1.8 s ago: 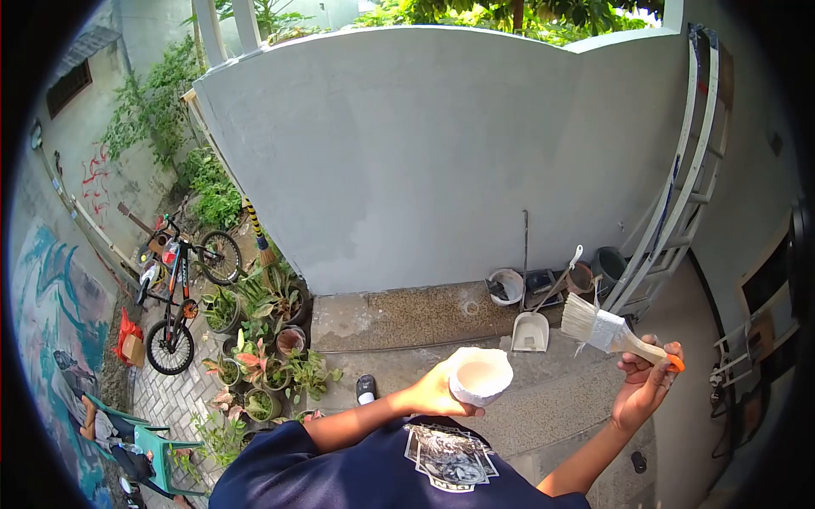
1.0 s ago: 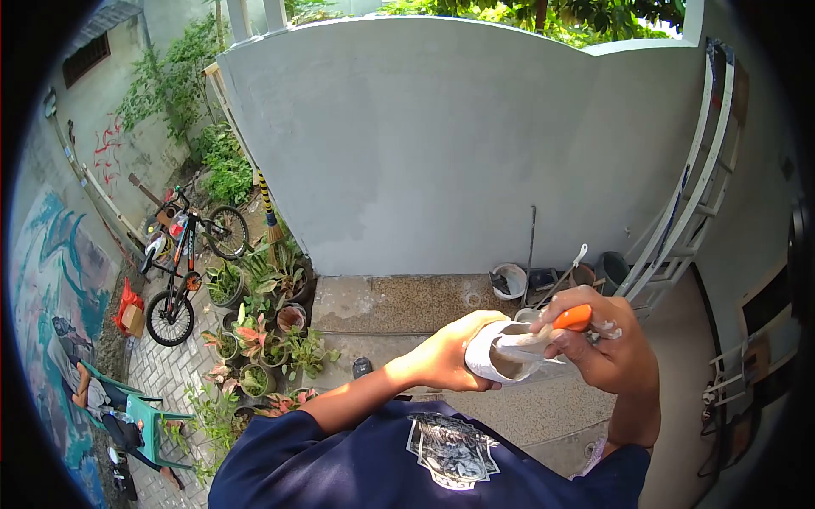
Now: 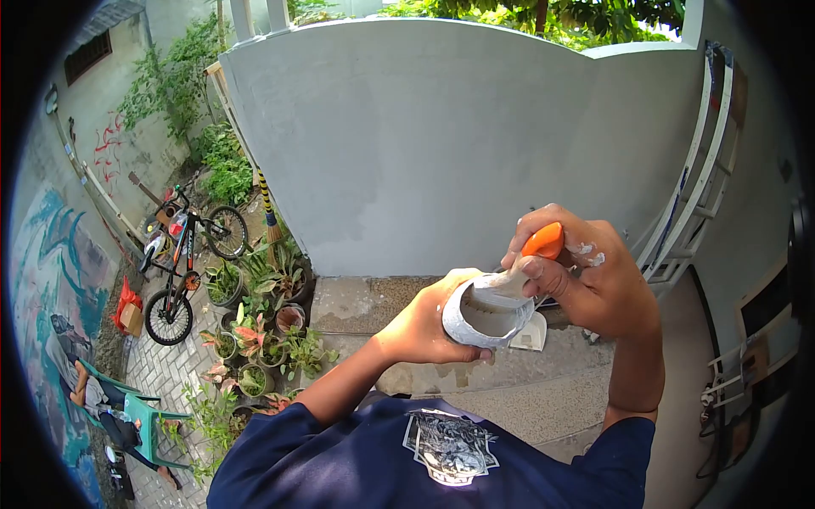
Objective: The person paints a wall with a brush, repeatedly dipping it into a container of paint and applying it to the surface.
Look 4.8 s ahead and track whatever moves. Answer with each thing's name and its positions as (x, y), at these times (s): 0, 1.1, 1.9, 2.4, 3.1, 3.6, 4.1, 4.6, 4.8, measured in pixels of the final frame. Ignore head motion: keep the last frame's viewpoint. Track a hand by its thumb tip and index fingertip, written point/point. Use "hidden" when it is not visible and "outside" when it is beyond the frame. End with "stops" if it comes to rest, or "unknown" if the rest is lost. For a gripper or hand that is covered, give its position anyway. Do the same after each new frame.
white paint cup: (486, 314) (483, 306) (478, 299) (492, 304) (489, 300) (487, 306) (485, 309) (485, 297) (479, 292)
paintbrush with orange-tipped handle: (514, 276) (545, 289) (535, 302) (566, 299) (567, 300) (588, 288) (584, 275) (591, 241) (564, 244)
left hand: (484, 356)/(494, 285) (482, 364)/(492, 277) (482, 350)/(492, 270) (486, 351)/(503, 275) (485, 353)/(499, 279) (486, 353)/(501, 281) (479, 352)/(494, 282) (474, 340)/(487, 272) (474, 332)/(490, 267)
right hand: (524, 265)/(526, 247) (549, 317)/(560, 276) (530, 362)/(550, 351) (562, 351)/(596, 313) (563, 357)/(600, 313) (663, 275)/(647, 236) (664, 225)/(642, 210) (666, 199)/(650, 188) (636, 202)/(618, 190)

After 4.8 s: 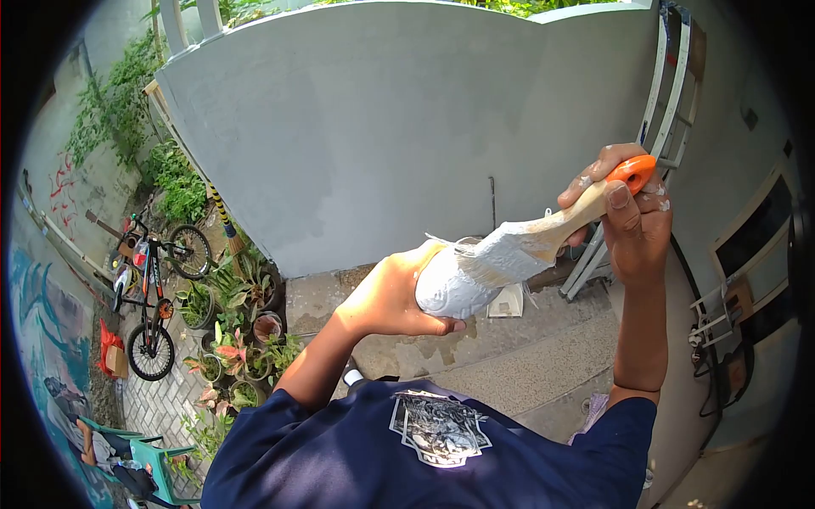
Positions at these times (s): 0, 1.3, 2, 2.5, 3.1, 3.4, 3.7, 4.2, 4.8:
white paint cup: (455, 284) (257, 135) (272, 108) (278, 104) (252, 122) (242, 130) (232, 135) stops
paintbrush with orange-tipped handle: (545, 232) (358, 68) (333, 52) (379, 45) (342, 50) (331, 48) (236, 75) (365, 45) (319, 54)
left hand: (456, 326)/(462, 256) (257, 151)/(265, 131) (273, 118)/(279, 109) (280, 114)/(285, 103) (251, 133)/(258, 118) (240, 142)/(246, 124) (229, 146)/(239, 130) stops
right hand: (621, 181)/(598, 167) (370, 64)/(370, 67) (348, 52)/(345, 54) (387, 48)/(387, 49) (346, 53)/(349, 54) (332, 50)/(335, 51) (246, 76)/(247, 73) (362, 48)/(367, 48) (323, 55)/(326, 54)

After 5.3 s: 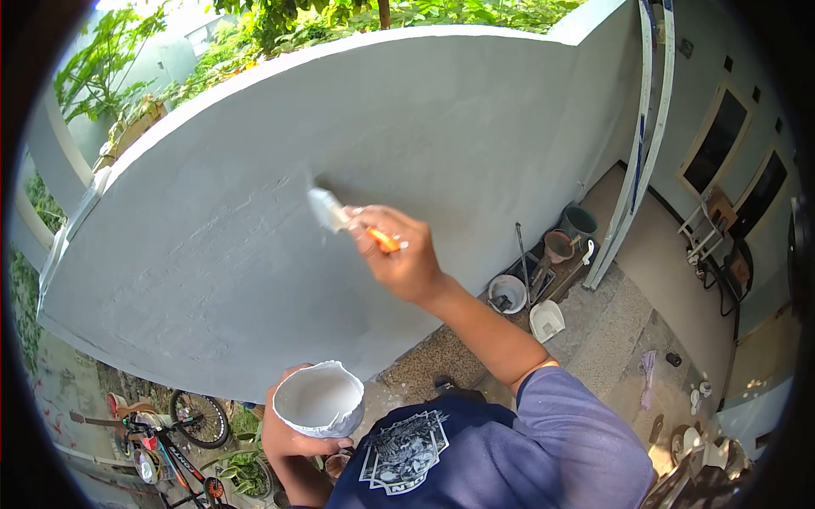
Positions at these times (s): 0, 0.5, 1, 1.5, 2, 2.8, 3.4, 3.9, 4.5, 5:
white paint cup: (320, 401) (345, 375) (410, 340) (377, 365) (341, 415) (290, 482) (287, 485) (276, 490) (267, 493) (280, 493)
paintbrush with orange-tipped handle: (346, 220) (538, 124) (391, 195) (463, 154) (478, 148) (452, 129) (248, 278) (395, 186) (445, 177) (277, 268)
left hand: (352, 445)/(322, 372) (385, 415)/(345, 351) (451, 380)/(408, 308) (422, 405)/(378, 335) unknown
right hand: (358, 232)/(360, 223) (539, 129)/(540, 127) (418, 206)/(417, 196) (475, 159)/(473, 156) (495, 150)/(492, 146) (471, 125)/(466, 124) (274, 278)/(275, 272) (394, 189)/(397, 188) (454, 175)/(453, 175) (284, 287)/(290, 284)

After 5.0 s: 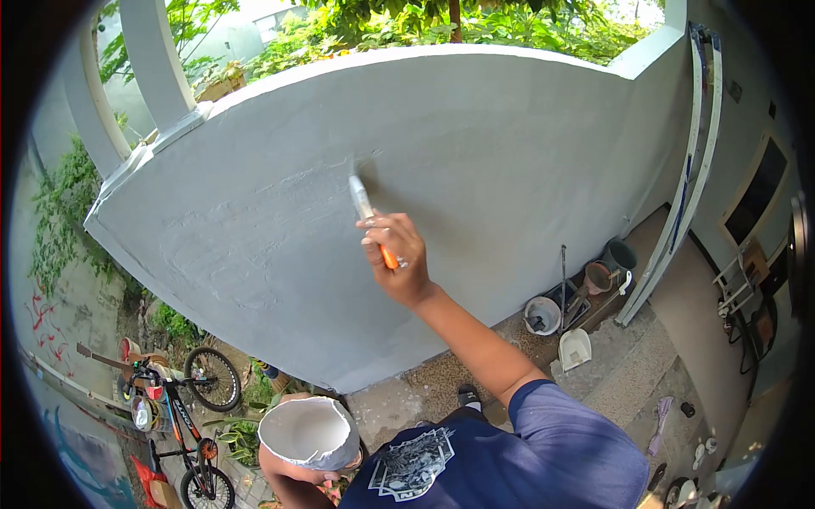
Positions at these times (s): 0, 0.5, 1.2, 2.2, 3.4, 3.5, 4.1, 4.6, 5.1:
white paint cup: (309, 434) (301, 453) (400, 462) (622, 409) (654, 392) (653, 390) (659, 379) (649, 371) (658, 360)
paintbrush with orange-tipped handle: (368, 216) (502, 175) (410, 358) (617, 370) (712, 400) (705, 397) (695, 383) (703, 376) (693, 363)
left hand: (340, 473)/(307, 397) (333, 494)/(301, 420) (434, 494)/(399, 431) (630, 439)/(623, 389) (656, 415)/(658, 371) (655, 413)/(655, 368) (660, 402)/(661, 357) (654, 392)/(653, 348) (655, 384)/(658, 335)
right hand: (371, 233)/(377, 233) (506, 183)/(506, 183) (433, 336)/(425, 342) (635, 364)/(629, 366) (719, 400)/(719, 399) (715, 403)/(713, 402) (706, 401)/(705, 396) (712, 397)/(713, 390) (705, 384)/(707, 378)

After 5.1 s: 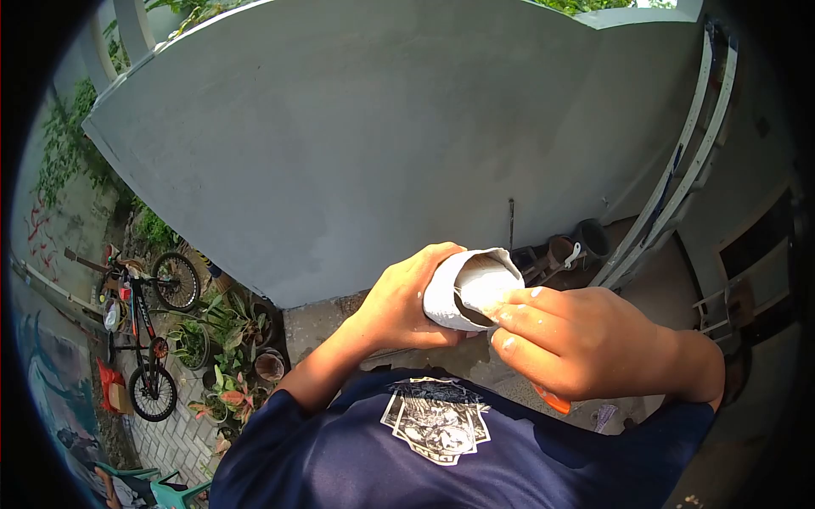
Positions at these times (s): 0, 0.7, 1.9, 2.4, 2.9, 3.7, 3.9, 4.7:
white paint cup: (467, 290) (472, 275) (223, 294) (220, 262) (216, 279) (207, 228) (214, 210) (208, 185)
paintbrush with orange-tipped handle: (499, 304) (517, 290) (394, 269) (414, 298) (411, 309) (349, 267) (332, 245) (308, 171)
left hand: (466, 328)/(466, 250) (472, 311)/(474, 237) (252, 311)/(234, 292) (238, 284)/(225, 258) (233, 303)/(225, 276) (217, 255)/(222, 211) (215, 237)/(224, 195) (207, 211)/(222, 172)
right hand: (528, 358)/(530, 348) (538, 345)/(536, 329) (404, 275)/(406, 273) (423, 304)/(425, 303) (423, 317)/(422, 314) (357, 276)/(360, 272) (339, 254)/(342, 250) (312, 180)/(318, 178)

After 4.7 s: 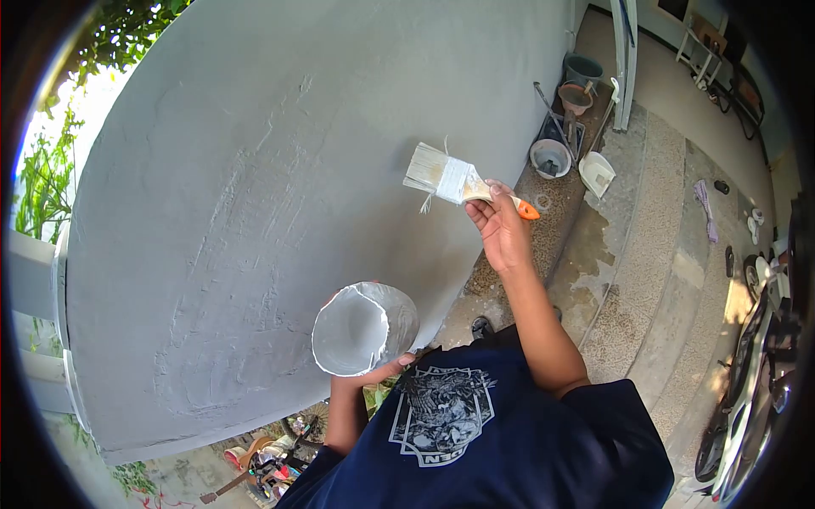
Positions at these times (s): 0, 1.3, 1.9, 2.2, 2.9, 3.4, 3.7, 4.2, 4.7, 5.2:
white paint cup: (364, 328) (367, 312) (360, 317) (357, 318) (353, 312) (359, 320) (373, 320) (377, 319) (381, 318) (369, 317)
paintbrush with orange-tipped handle: (469, 185) (448, 106) (459, 174) (458, 128) (475, 161) (475, 235) (471, 194) (468, 221) (463, 155) (480, 208)
left hand: (408, 354)/(360, 294) (405, 348)/(365, 277) (405, 349)/(362, 281) (407, 351)/(359, 279) (401, 350)/(353, 280) (404, 350)/(357, 290) (419, 354)/(379, 289) unknown
right hand: (496, 188)/(488, 182) (470, 101)/(460, 103) (466, 169)/(464, 171) (484, 136)/(477, 130) (496, 167)/(490, 163) (478, 231)/(477, 231) (476, 188)/(471, 189) (476, 220)/(473, 219) (477, 149)/(469, 147) (485, 205)/(483, 205)

